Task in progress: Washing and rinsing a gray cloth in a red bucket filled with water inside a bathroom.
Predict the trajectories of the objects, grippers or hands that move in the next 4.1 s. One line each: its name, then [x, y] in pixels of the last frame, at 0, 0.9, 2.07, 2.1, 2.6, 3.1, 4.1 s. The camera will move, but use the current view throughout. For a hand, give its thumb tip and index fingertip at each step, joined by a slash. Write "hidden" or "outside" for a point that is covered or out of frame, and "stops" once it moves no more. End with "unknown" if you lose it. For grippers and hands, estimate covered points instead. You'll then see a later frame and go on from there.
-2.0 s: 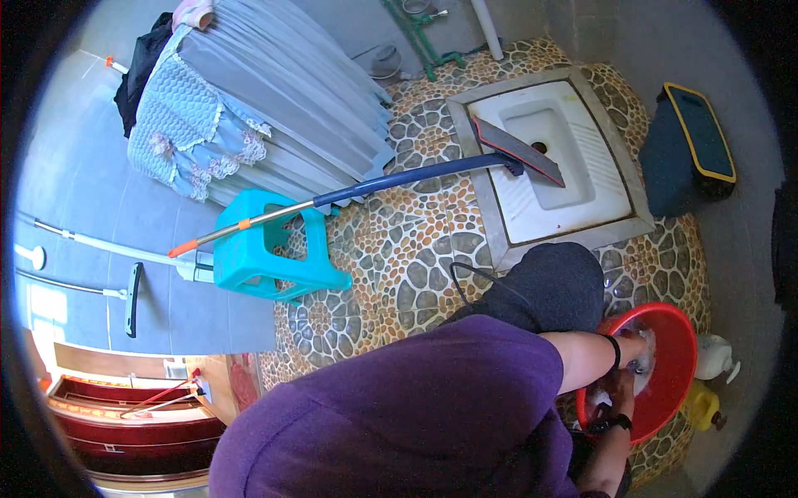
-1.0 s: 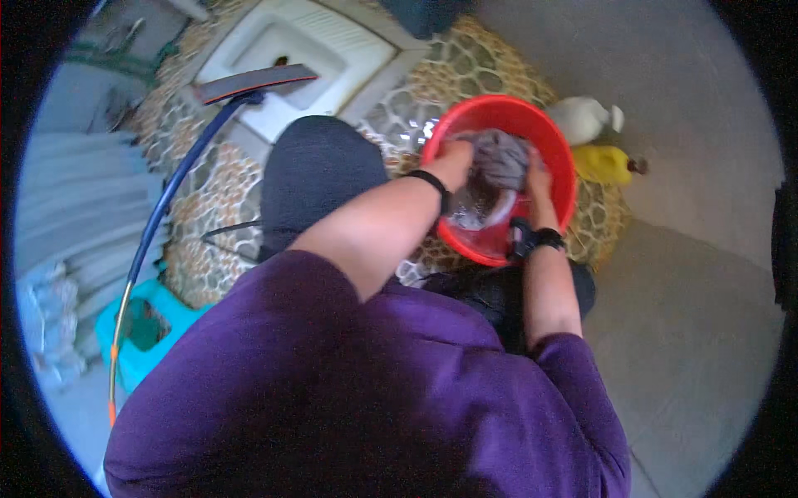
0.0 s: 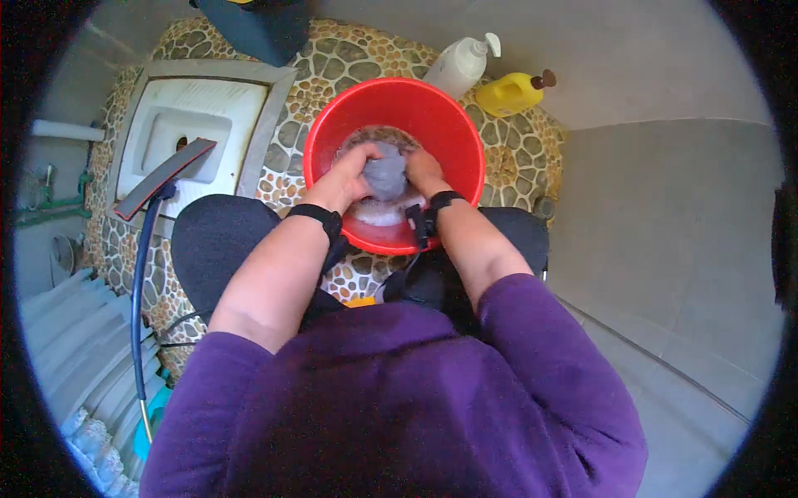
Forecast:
gray cloth: [387, 172] [373, 178] [374, 158] [383, 153] [402, 127] [388, 151] [400, 162]
left hand: [372, 150]/[384, 149] [363, 148]/[377, 153] [351, 160]/[343, 140] [362, 170]/[355, 141] [359, 127]/[355, 112] [387, 172]/[385, 135] [388, 140]/[394, 133]
right hand: [392, 151]/[400, 156] [376, 151]/[385, 151] [385, 147]/[382, 146] [393, 135]/[390, 138] [455, 130]/[443, 111] [391, 184]/[400, 121] [402, 189]/[414, 145]

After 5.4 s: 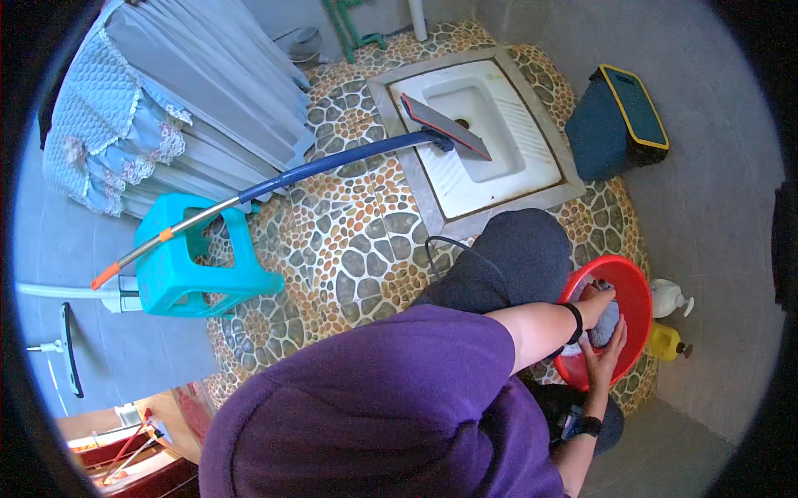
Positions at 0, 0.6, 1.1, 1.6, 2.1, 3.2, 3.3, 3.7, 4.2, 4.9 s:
left hand: [615, 294]/[609, 296] [625, 314]/[617, 308] [633, 311]/[623, 318] [610, 290]/[613, 299] [623, 307]/[620, 308] [612, 291]/[608, 292] [614, 301]/[611, 300] [618, 320]/[620, 315] [622, 322]/[624, 318] [629, 301]/[628, 296]
right hand: [592, 338]/[626, 319] [586, 345]/[595, 335] [592, 347]/[592, 332] [584, 344]/[627, 325] [581, 343]/[596, 330] [582, 336]/[623, 323] [578, 335]/[620, 324] [576, 335]/[605, 326] [584, 343]/[595, 324] [616, 340]/[614, 327]

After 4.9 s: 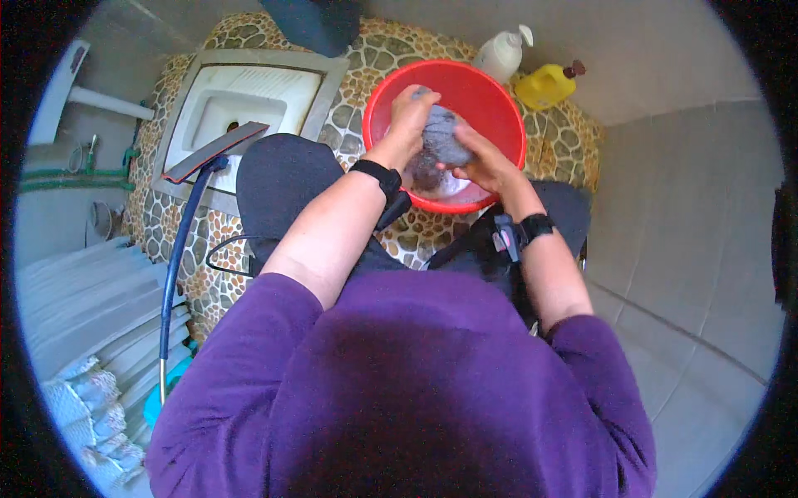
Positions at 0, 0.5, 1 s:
gray cloth: [443, 134] [430, 118] [366, 48]
red plastic bucket: [444, 136] [450, 134] [415, 107]
left hand: [437, 93]/[433, 91] [415, 78]/[412, 79] [342, 5]/[340, 14]
right hand: [458, 135]/[452, 126] [518, 151]/[522, 151] [465, 90]/[462, 85]

